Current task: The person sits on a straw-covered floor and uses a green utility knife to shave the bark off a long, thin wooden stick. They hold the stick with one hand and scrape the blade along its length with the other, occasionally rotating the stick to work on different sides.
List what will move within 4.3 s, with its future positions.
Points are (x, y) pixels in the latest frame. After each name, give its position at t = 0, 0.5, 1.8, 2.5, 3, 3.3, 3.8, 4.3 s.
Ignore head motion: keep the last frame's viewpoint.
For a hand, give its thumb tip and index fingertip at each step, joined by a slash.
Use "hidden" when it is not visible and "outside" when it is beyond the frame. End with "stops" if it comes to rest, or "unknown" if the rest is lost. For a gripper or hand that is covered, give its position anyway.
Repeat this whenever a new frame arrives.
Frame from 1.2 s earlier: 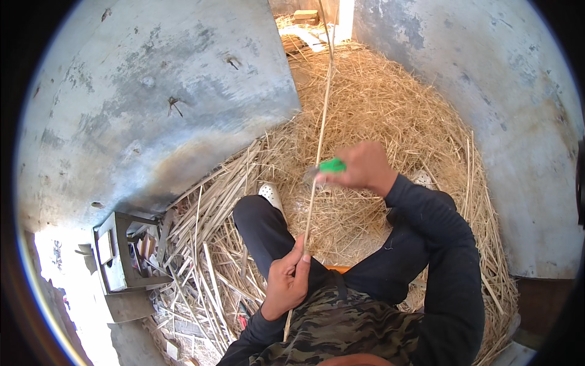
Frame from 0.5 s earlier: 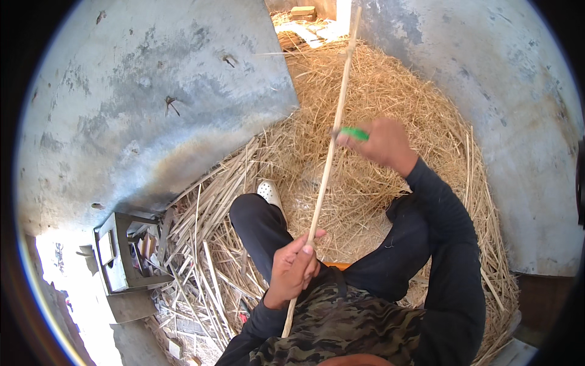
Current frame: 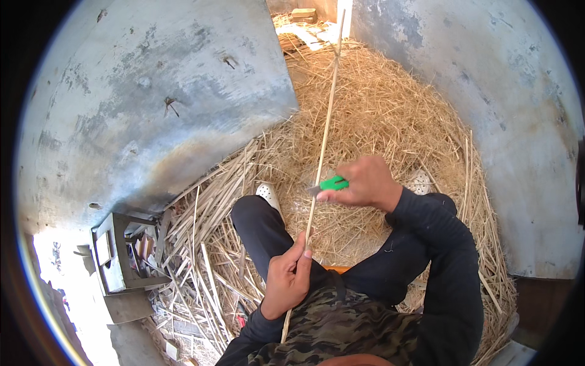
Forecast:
long thin wooden stick: (319, 172) (315, 175) (331, 174) (310, 170) (314, 166) (315, 166) (352, 176) (344, 169)
green utility knife: (335, 184) (339, 152) (385, 110) (333, 173) (338, 154) (340, 134) (389, 83) (385, 88)
left hand: (310, 250)/(308, 230) (305, 259)/(307, 237) (313, 243)/(325, 232) (297, 241)/(314, 229) (303, 247)/(319, 233) (305, 244)/(321, 231) (329, 252)/(343, 245) (320, 250)/(334, 242)
right hand: (321, 191)/(344, 173) (322, 170)/(353, 157) (379, 92)/(393, 126) (317, 196)/(347, 176) (322, 172)/(353, 149) (324, 147)/(352, 129) (372, 77)/(393, 88) (387, 67)/(396, 100)

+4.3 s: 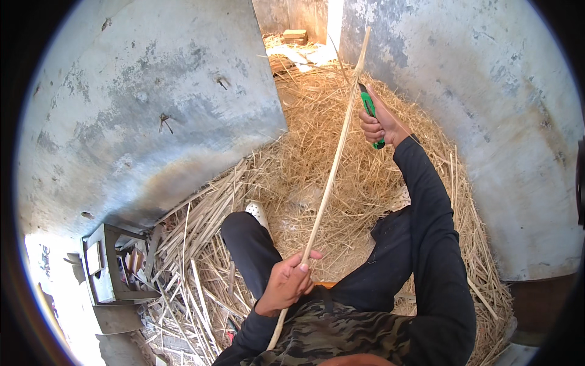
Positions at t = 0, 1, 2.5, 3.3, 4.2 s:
long thin wooden stick: (329, 185) (336, 189) (305, 190) (325, 194) (297, 184)
green utility knife: (369, 108) (376, 115) (325, 166) (374, 110) (316, 185)
left hand: (307, 261)/(320, 254) (309, 277)/(319, 269) (289, 259)/(303, 249) (298, 262)/(314, 259) (295, 248)/(304, 237)
right hand: (371, 88)/(380, 119) (365, 106)/(361, 102) (311, 181)/(339, 170) (374, 92)/(385, 122) (303, 199)/(325, 187)

